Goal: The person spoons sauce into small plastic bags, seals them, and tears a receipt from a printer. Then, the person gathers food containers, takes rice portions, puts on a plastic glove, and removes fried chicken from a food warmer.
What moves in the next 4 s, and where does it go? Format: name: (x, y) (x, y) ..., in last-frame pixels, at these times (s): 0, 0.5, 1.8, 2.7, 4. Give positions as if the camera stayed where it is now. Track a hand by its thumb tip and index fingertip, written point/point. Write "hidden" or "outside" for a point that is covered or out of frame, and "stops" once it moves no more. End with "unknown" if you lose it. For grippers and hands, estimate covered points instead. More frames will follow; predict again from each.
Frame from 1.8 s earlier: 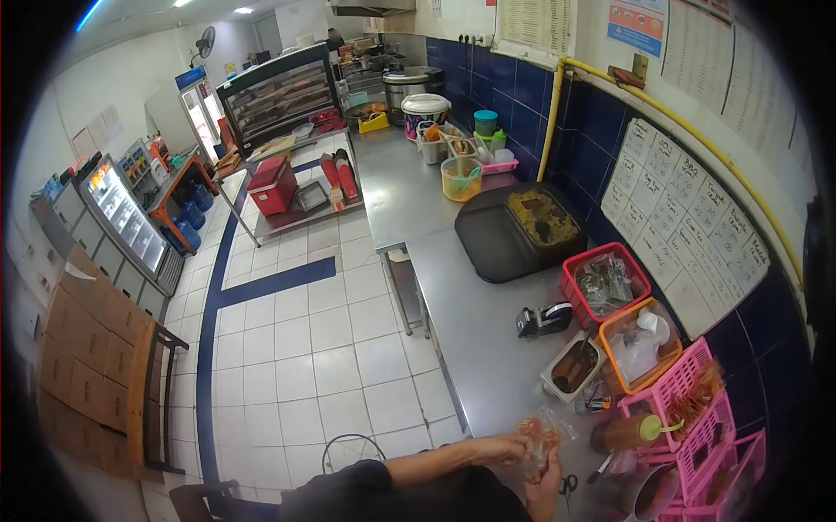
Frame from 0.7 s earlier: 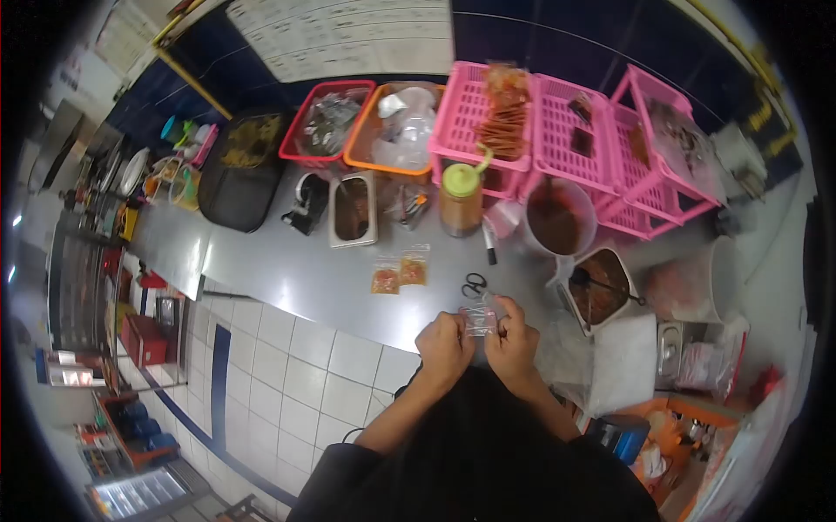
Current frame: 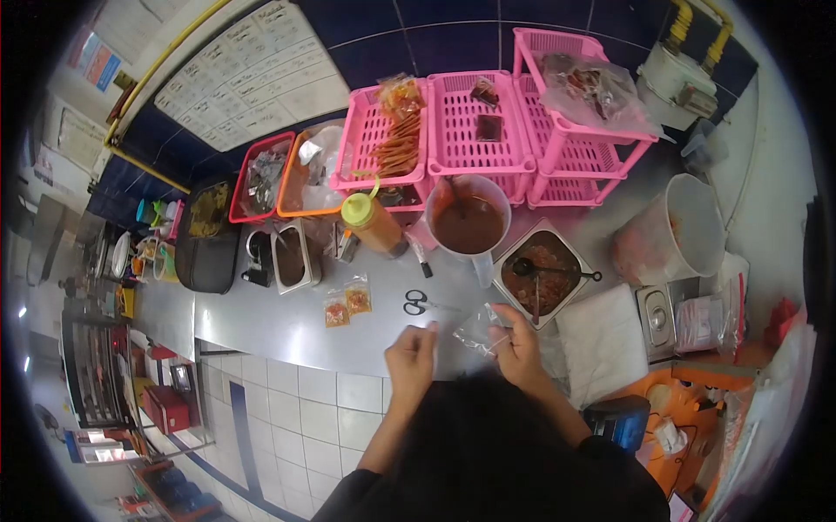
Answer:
small clear plastic bag: (478, 331) (466, 344) (503, 352) (497, 353) (491, 350)
black long-handled spoon: (551, 270) (551, 270) (547, 293) stops
left hand: (433, 324)/(436, 341) (448, 328)/(456, 327) (488, 333)/(494, 339) (480, 336)/(488, 338) (475, 336)/(484, 339)
right hand: (490, 332)/(494, 306) (573, 317)/(572, 310) (579, 287)/(571, 292) (574, 289)/(563, 292) (574, 283)/(561, 289)

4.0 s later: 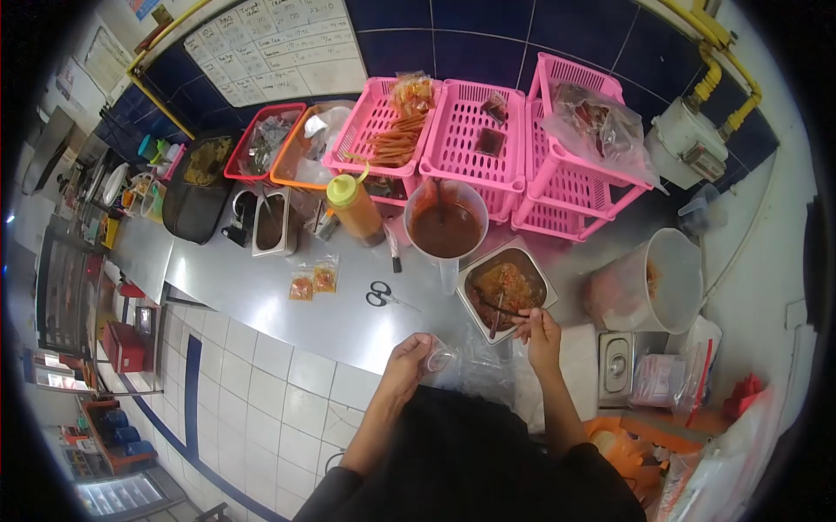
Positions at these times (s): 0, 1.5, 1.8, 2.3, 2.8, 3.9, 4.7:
small clear plastic bag: (439, 355) (435, 345) (444, 339) (443, 346) (449, 329) (492, 311) (484, 311)
black long-handled spoon: (504, 312) (522, 301) (511, 310) (499, 314) (529, 300) (537, 315) (515, 330)
left hand: (426, 338)/(434, 343) (425, 331)/(430, 331) (433, 324)/(438, 324) (430, 329)/(438, 331) (435, 313)/(441, 316) (475, 293)/(483, 294) (469, 299)/(484, 294)
right hand: (537, 310)/(523, 313) (574, 316)/(558, 314) (557, 317)/(542, 318) (537, 327)/(527, 327) (579, 320)/(565, 317) (600, 314)/(584, 317) (542, 376)/(546, 362)

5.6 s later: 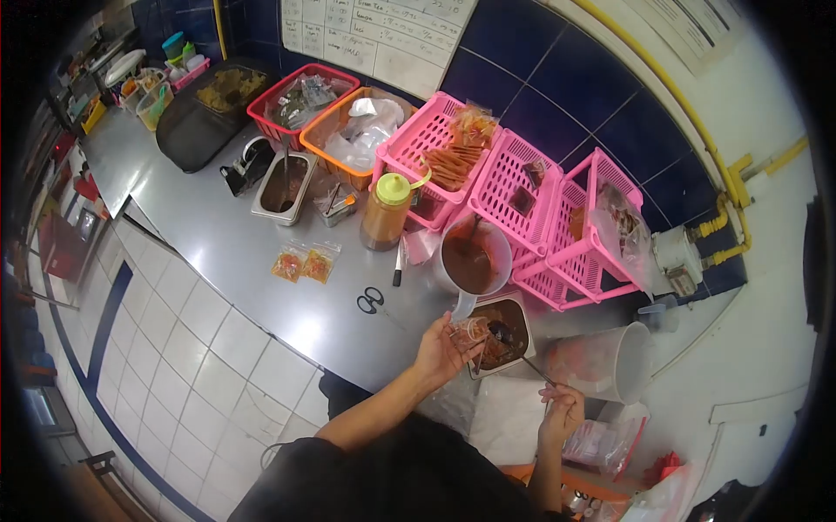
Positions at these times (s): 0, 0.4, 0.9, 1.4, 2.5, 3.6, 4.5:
small clear plastic bag: (469, 334) (451, 330) (372, 332) (291, 306) (241, 275) (249, 263) (245, 252)
black long-handled spoon: (525, 359) (545, 354) (493, 354) stops
left hand: (449, 311)/(474, 318) (428, 309)/(452, 316) (361, 314)/(377, 320) (283, 290)/(291, 289) (241, 271)/(245, 276) (234, 256)/(238, 259) (236, 244)/(234, 247)
right hand: (567, 397)/(558, 389) (573, 393)/(564, 383) (400, 351)/(391, 349) (308, 304)/(301, 305) (240, 266)/(245, 270) (259, 256)/(261, 257) (247, 260)/(259, 249)

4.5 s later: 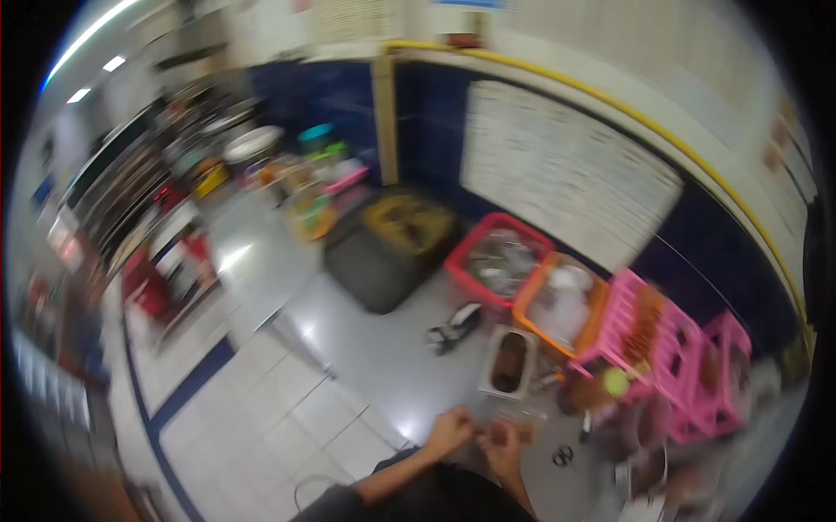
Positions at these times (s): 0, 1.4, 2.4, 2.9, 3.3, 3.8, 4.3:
small clear plastic bag: (481, 431) (514, 462) hidden hidden hidden hidden hidden
left hand: (474, 424)/(467, 424) (514, 459)/(510, 459) unknown
right hand: (483, 438)/(494, 427) (512, 465)/(509, 463) unknown

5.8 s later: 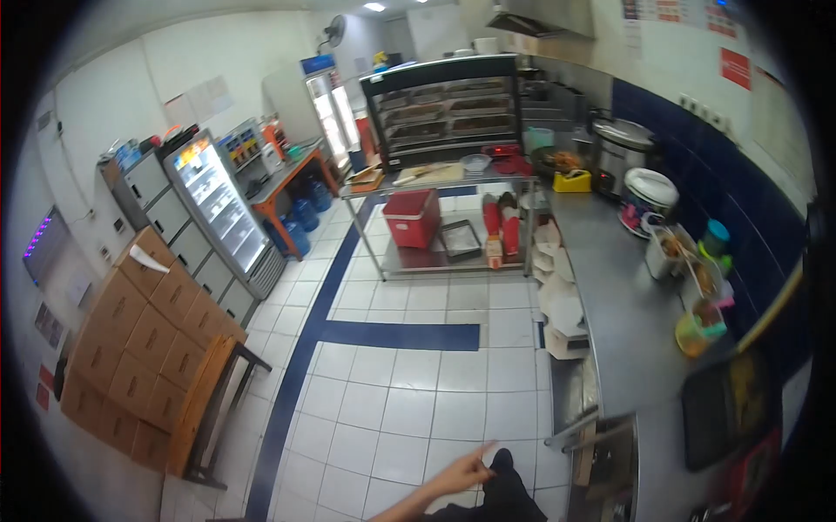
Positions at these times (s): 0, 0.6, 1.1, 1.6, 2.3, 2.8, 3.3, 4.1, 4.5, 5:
white paper receipt: hidden hidden hidden hidden hidden hidden hidden hidden outside (321, 360)
left hand: (481, 452)/(483, 422) (362, 257)/(356, 256) (373, 214)/(370, 218) (327, 325)/(326, 335) outside unknown
right hand: (565, 502)/(555, 512) (490, 290)/(489, 293) (406, 248)/(408, 252) (370, 317)/(370, 324) (343, 519)/(350, 508) unknown

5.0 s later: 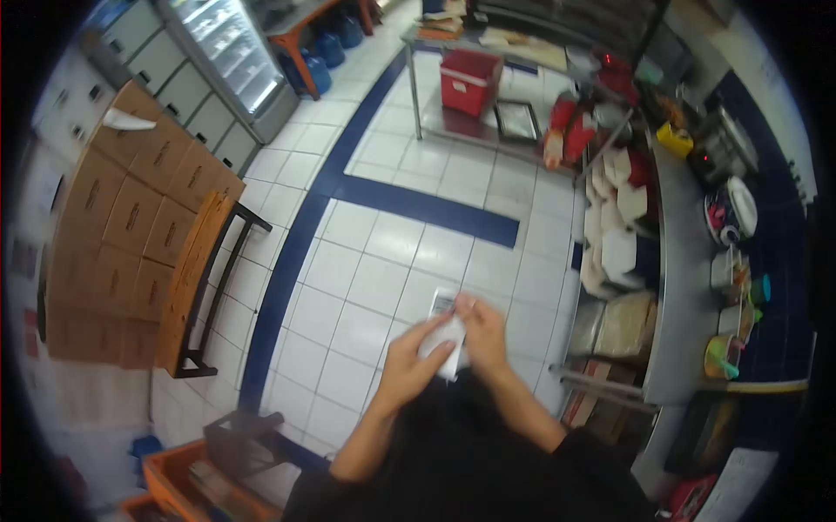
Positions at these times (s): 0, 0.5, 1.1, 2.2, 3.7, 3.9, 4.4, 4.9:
white paper receipt: (444, 333) (487, 77) outside hidden hidden hidden hidden hidden
red cardboard food box: hidden hidden hidden (465, 2) (548, 13) (588, 51) (682, 160) (706, 208)
red cardboard food box: hidden hidden hidden outside outside (585, 59) (689, 211) (717, 224)
left hand: (453, 343)/(446, 308) (492, 72)/(481, 61) outside outside outside (575, 19)/(578, 30) (688, 125)/(688, 130) (608, 87)/(606, 91)
right hand: (459, 299)/(450, 298) (507, 54)/(495, 59) outside outside/(468, 3) (546, 27)/(540, 25) (592, 77)/(590, 79) (685, 212)/(682, 211) (675, 151)/(687, 162)

